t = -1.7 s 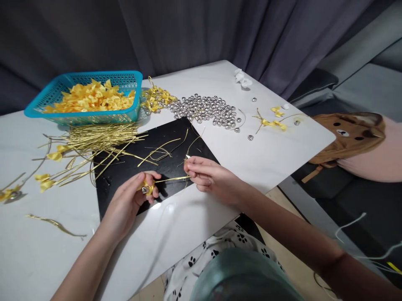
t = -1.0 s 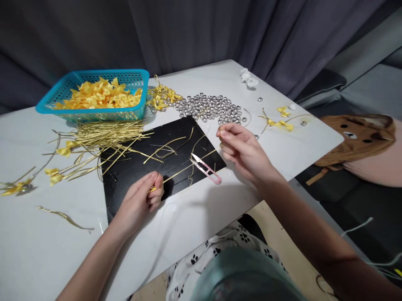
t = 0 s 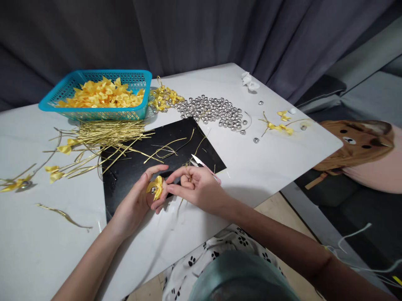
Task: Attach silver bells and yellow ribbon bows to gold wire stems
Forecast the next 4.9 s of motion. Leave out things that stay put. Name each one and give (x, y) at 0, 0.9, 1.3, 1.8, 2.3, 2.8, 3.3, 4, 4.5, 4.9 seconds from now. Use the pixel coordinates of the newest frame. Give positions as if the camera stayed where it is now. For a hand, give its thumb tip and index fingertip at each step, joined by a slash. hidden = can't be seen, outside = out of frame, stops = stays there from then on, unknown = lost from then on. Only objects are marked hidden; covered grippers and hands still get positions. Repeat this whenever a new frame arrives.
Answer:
yellow ribbon bow: (156, 186) (153, 188) (144, 188) (140, 195) (123, 184) (106, 173) (121, 176) (121, 178) (125, 176) (127, 180)
silver bell: (154, 191) (150, 192) hidden hidden hidden hidden (121, 183) hidden hidden hidden
gold wire stem: (180, 203) (174, 184) (176, 181) (173, 177) outside outside stops
left hand: (150, 171)/(168, 168) (166, 191)/(170, 182) (158, 180)/(167, 182) (147, 169)/(157, 191) outside (108, 170)/(109, 151) (116, 176)/(121, 167) (121, 176)/(123, 184) (121, 177)/(123, 185) (126, 179)/(121, 191)
right hand: (165, 186)/(169, 184) (182, 158)/(178, 169) (184, 158)/(177, 172) (191, 153)/(179, 168) (180, 158)/(180, 170) (107, 173)/(115, 172) (118, 165)/(124, 167) (122, 177)/(120, 177) (143, 138)/(143, 144) (190, 163)/(199, 163)

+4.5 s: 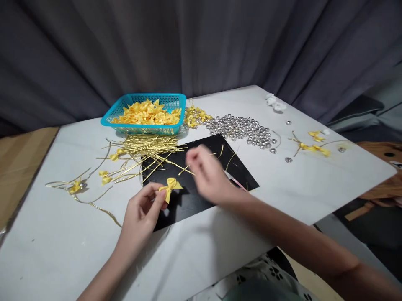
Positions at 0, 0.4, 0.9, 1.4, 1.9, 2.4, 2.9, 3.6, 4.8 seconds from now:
yellow ribbon bow: (171, 187) (173, 191) (191, 197) (188, 198) (192, 210) (194, 214) stops
pink thread snips: (236, 181) (234, 181) (244, 175) (258, 193) (212, 208) (210, 213) stops
left hand: (169, 188)/(167, 195) (173, 190)/(167, 201) (186, 199)/(189, 202) (192, 203)/(186, 195) (195, 216)/(192, 204) (196, 222)/(193, 205) stops
right hand: (194, 155)/(193, 160) (227, 180)/(234, 181) (247, 181)/(246, 177) (263, 204)/(266, 210) (216, 216)/(219, 213) (216, 218)/(220, 217) (214, 220)/(220, 221) stops

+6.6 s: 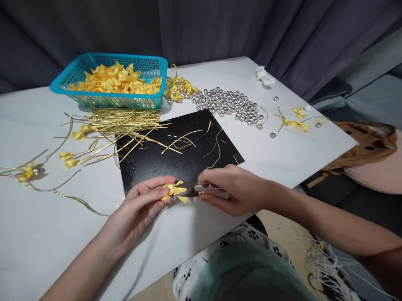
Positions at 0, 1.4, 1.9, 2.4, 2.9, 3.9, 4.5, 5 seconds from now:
yellow ribbon bow: (175, 191) (177, 195) (175, 196) (176, 196) (176, 198) (176, 198) (159, 177) (167, 184)
pink thread snips: (197, 189) (190, 193) (190, 194) (191, 194) (192, 194) (191, 194) (202, 167) (200, 159)
left hand: (167, 190)/(169, 177) (167, 192)/(168, 180) (168, 193)/(167, 182) (171, 191)/(170, 182) (172, 191)/(171, 183) (174, 192)/(172, 184) (160, 171)/(155, 167) (172, 180)/(165, 175)
right hand: (201, 195)/(209, 194) (193, 197)/(198, 195) (193, 200)/(196, 195) (194, 200)/(198, 197) (195, 203)/(206, 202) (194, 200)/(202, 201) (199, 173)/(204, 173) (172, 189)/(171, 181)

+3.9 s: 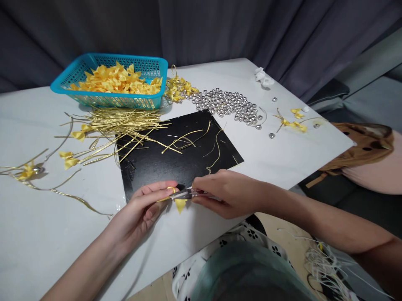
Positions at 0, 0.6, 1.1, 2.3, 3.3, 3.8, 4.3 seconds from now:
yellow ribbon bow: (176, 197) (159, 176) (167, 183) (168, 179) (171, 190) (168, 178) (177, 185)
silver bell: hidden hidden (172, 182) (170, 184) (173, 193) (171, 184) (183, 190)
pink thread snips: (190, 193) (201, 166) (200, 158) stops
left hand: (174, 191)/(172, 183) (160, 171)/(155, 166) (172, 180)/(165, 174) (180, 187)/(169, 168) (170, 186)/(163, 188) (168, 184)/(160, 186) (173, 190)/(169, 195)
right hand: (194, 199)/(201, 200) (199, 172)/(203, 172) (172, 188)/(171, 180) (173, 182)/(178, 179) (173, 183)/(177, 183) (171, 186)/(178, 187) (183, 196)/(188, 194)

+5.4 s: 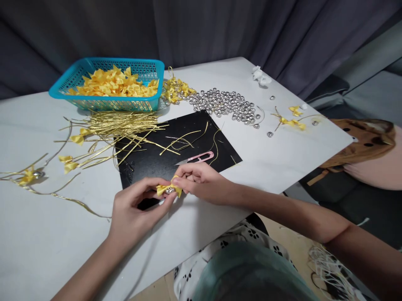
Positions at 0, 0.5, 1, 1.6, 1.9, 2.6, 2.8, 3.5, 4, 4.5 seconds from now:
yellow ribbon bow: (169, 190) (169, 180) (172, 183) (175, 197) (183, 179) (175, 190) (175, 190) (175, 190) (167, 192) (171, 180)
silver bell: (169, 191) (165, 183) (166, 184) (163, 193) (163, 192) (162, 189) (162, 189) hidden hidden hidden
left hand: (171, 194)/(170, 188) (171, 187)/(161, 177) (177, 191)/(171, 174) (169, 193)/(166, 191) (155, 176)/(148, 173) (174, 192)/(162, 184) (173, 191)/(162, 186) (160, 185)/(164, 182) (157, 183)/(165, 183) (164, 182)/(166, 182)
right hand: (169, 189)/(176, 188) (168, 193)/(177, 188) (168, 189)/(178, 190) (181, 186)/(185, 192) (186, 178)/(192, 183) (170, 185)/(173, 187) (179, 167)/(184, 171) (220, 160)/(211, 160) (175, 190)/(172, 191) (177, 175)/(176, 179)

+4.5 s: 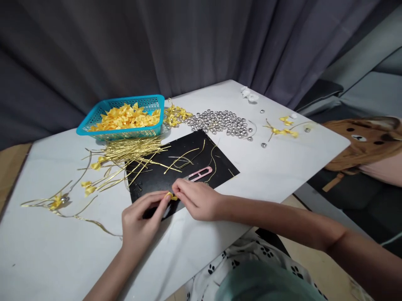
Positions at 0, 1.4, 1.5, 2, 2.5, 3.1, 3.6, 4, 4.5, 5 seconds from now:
yellow ribbon bow: (172, 196) (190, 191) stops
thin gold thread: (213, 161) (214, 161) (213, 161) (213, 165) (210, 176) (216, 194) (227, 198) (224, 199) (226, 202) (227, 206)
left hand: (168, 199)/(170, 199) (210, 201)/(203, 188) (213, 200)/(207, 189) (196, 193)/(194, 196) (176, 195)/(172, 200) (193, 179)/(199, 180) (205, 161)/(199, 180) (202, 178)/(202, 195) (199, 176)/(204, 172) (206, 184)/(201, 183)
right hand: (179, 192)/(178, 195) (221, 148)/(214, 143) (218, 150)/(214, 149) (234, 141)/(231, 145) (241, 155)/(238, 159) (252, 200)/(251, 208) (209, 172)/(192, 155) (208, 175)/(204, 178) (210, 173)/(208, 177) (206, 180)/(200, 182)

